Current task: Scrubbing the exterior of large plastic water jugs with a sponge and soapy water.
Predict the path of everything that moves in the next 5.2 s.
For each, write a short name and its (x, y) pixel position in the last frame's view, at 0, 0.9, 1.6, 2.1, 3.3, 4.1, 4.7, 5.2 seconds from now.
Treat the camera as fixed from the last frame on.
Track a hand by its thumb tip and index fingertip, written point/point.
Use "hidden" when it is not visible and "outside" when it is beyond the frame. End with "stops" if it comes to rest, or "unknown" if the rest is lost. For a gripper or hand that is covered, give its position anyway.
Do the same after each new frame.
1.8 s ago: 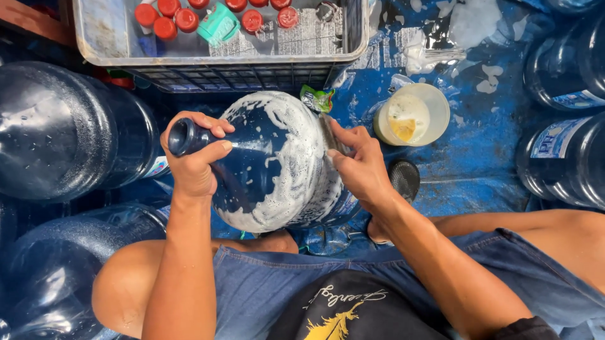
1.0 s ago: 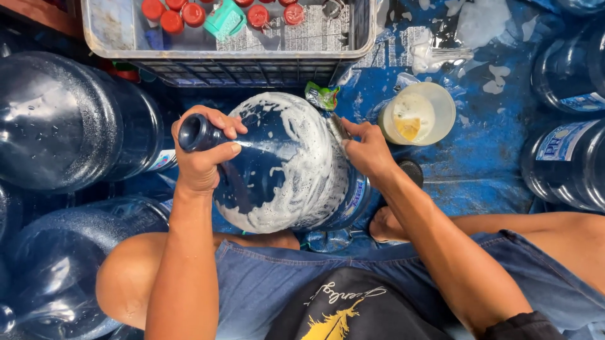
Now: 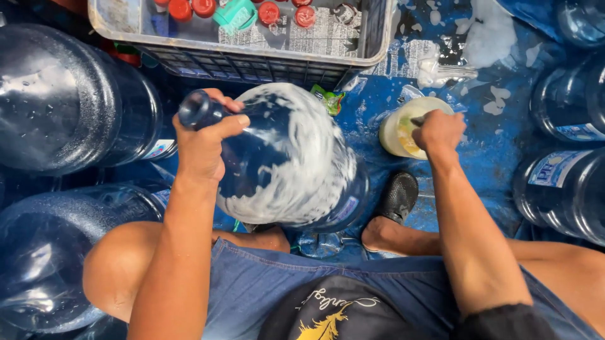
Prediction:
soapy blue water jug: (285, 156) (276, 148) (274, 146) (276, 151) (285, 152) (283, 145) (291, 149) (282, 149)
dark scrubbing sponge: (419, 122) (336, 123) (330, 148) (341, 126) (350, 178) (329, 162) (330, 181) (339, 169)
left hand: (251, 120)/(225, 104) (237, 101)/(217, 92) (230, 100)/(209, 91) (238, 106)/(219, 93) (239, 115)/(216, 100) (228, 99)/(207, 90) (238, 106)/(218, 97) (225, 109)/(204, 98)
right hand: (421, 134)/(428, 129) (338, 152)/(338, 120) (337, 173)/(333, 142) (347, 150)/(346, 117) (341, 200)/(356, 171) (331, 186)/(330, 150) (314, 201)/(337, 165) (341, 198)/(340, 159)

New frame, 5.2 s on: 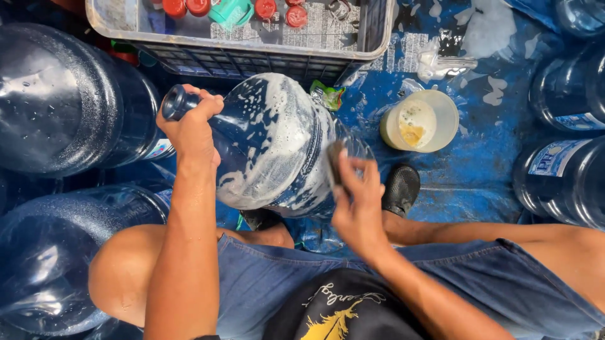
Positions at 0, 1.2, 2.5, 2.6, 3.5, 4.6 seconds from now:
soapy blue water jug: (278, 144) (292, 154) (284, 149) (288, 149) (284, 154) (297, 152)
dark scrubbing sponge: (336, 162) (347, 124) (337, 132) (331, 103) (349, 140) (338, 101)
left hand: (220, 104)/(198, 94) (251, 118)/(228, 101) (241, 111)/(218, 103) (243, 111)/(222, 102) (241, 120)/(216, 99) (262, 145)/(238, 126)
right hand: (338, 191)/(336, 152) (358, 134)/(351, 117) (336, 153)/(346, 125) (335, 123)/(333, 101) (354, 163)/(353, 130) (341, 120)/(334, 91)

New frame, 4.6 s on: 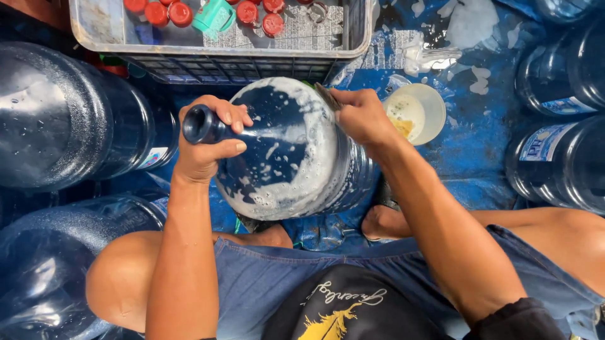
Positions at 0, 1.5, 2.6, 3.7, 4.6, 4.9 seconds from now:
soapy blue water jug: (287, 149) (277, 157) (283, 149) (292, 138) (290, 123) (286, 121)
dark scrubbing sponge: (327, 97) (325, 118) (328, 103) (387, 131) (371, 130) (363, 124)
left hand: (252, 144)/(227, 126) (234, 118)/(213, 102) (224, 110)/(203, 101) (232, 103)/(206, 98) (228, 102)/(204, 99) (208, 109)/(186, 109)
right hand: (330, 116)/(323, 88) (332, 133)/(318, 104) (335, 119)/(323, 94) (397, 145)/(391, 126) (362, 152)/(380, 120) (359, 150)/(362, 120)

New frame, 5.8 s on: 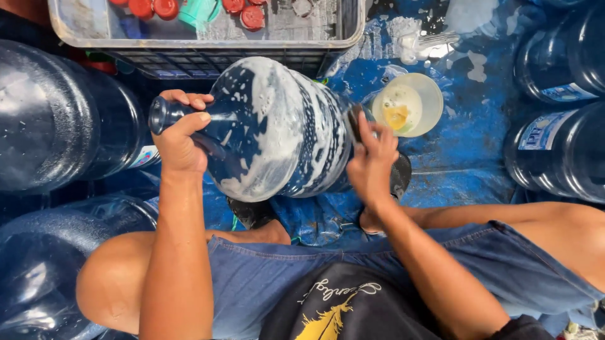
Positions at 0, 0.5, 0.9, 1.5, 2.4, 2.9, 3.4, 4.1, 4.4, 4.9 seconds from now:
soapy blue water jug: (272, 128) (266, 133) (266, 133) (263, 139) (268, 149) (272, 153) (276, 139) (255, 146) (266, 156) (279, 136)
dark scrubbing sponge: (355, 124) (340, 126) (332, 133) (335, 121) (330, 116) (330, 118) (351, 153) (332, 146) (326, 125) (351, 146)
left hand: (212, 117)/(184, 105) (193, 99)/(167, 101) (184, 101)/(162, 106) (195, 103)/(164, 99) (211, 117)/(185, 104) (221, 124)/(194, 108) (227, 127)/(193, 84) (192, 108)/(161, 101) (212, 120)/(182, 106) (226, 143)/(192, 120)
right hand: (360, 147)/(358, 113) (345, 152)/(342, 118) (339, 156)/(331, 127) (344, 146)/(339, 114) (345, 134)/(331, 108) (340, 129)/(326, 109) (354, 177)/(352, 144) (345, 167)/(330, 137) (338, 141)/(324, 118) (353, 171)/(353, 138)

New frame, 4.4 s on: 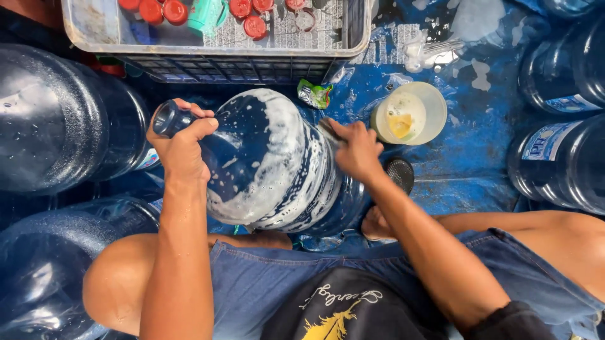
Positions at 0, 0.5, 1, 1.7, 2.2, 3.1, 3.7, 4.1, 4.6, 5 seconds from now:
soapy blue water jug: (270, 161) (283, 141) (272, 143) (266, 157) (262, 162) (275, 139) (281, 145) (279, 148) (288, 139) (277, 136)
dark scrubbing sponge: (330, 130) (354, 152) (336, 165) (339, 142) (336, 180) (347, 106) (339, 103) (342, 115) (396, 116) (374, 106)
left hand: (218, 124)/(189, 110) (232, 147)/(199, 124) (203, 109)/(175, 104) (226, 131)/(198, 116) (215, 120)/(187, 109) (221, 144)/(191, 123) (239, 145)/(212, 127) (239, 153)/(213, 134) (237, 142)/(216, 108) (205, 102)/(185, 102)
right hand: (341, 147)/(328, 124) (355, 177)/(356, 144) (344, 187)/(336, 156) (352, 163)/(340, 136) (342, 205)/(336, 173) (354, 124)/(348, 101) (340, 120)/(335, 96) (349, 133)/(344, 106) (392, 124)/(404, 125) (377, 123)/(376, 102)

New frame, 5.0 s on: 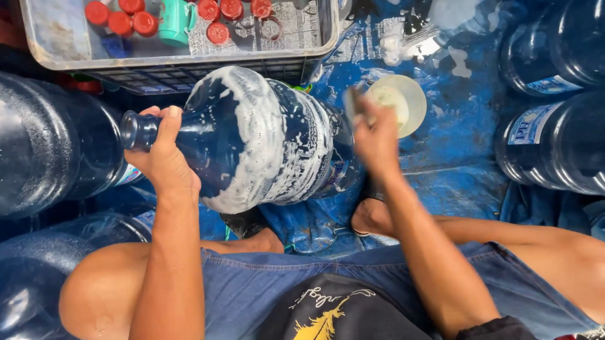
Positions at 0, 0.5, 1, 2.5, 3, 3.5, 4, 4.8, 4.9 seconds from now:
soapy blue water jug: (255, 141) (251, 143) (247, 149) (247, 155) (243, 156) (249, 147) (234, 144) stops
dark scrubbing sponge: (355, 103) (348, 143) (339, 154) (335, 180) (333, 171) (394, 87) (372, 102) (319, 151) (317, 170)
left hand: (176, 111)/(156, 111) (174, 116)/(133, 111) (162, 112)/(128, 120) (165, 113)/(132, 112) (174, 120)/(145, 117) (192, 162)/(161, 129) (139, 122)/(112, 126) (147, 122)/(114, 123) (152, 126)/(120, 124)
right hand: (359, 119)/(357, 98) (341, 161)/(351, 137) (332, 170)/(340, 144) (340, 203)/(337, 173) (339, 193)/(334, 165) (393, 106)/(395, 88) (376, 120)/(374, 103) (316, 170)/(319, 139) (315, 189)/(320, 160)

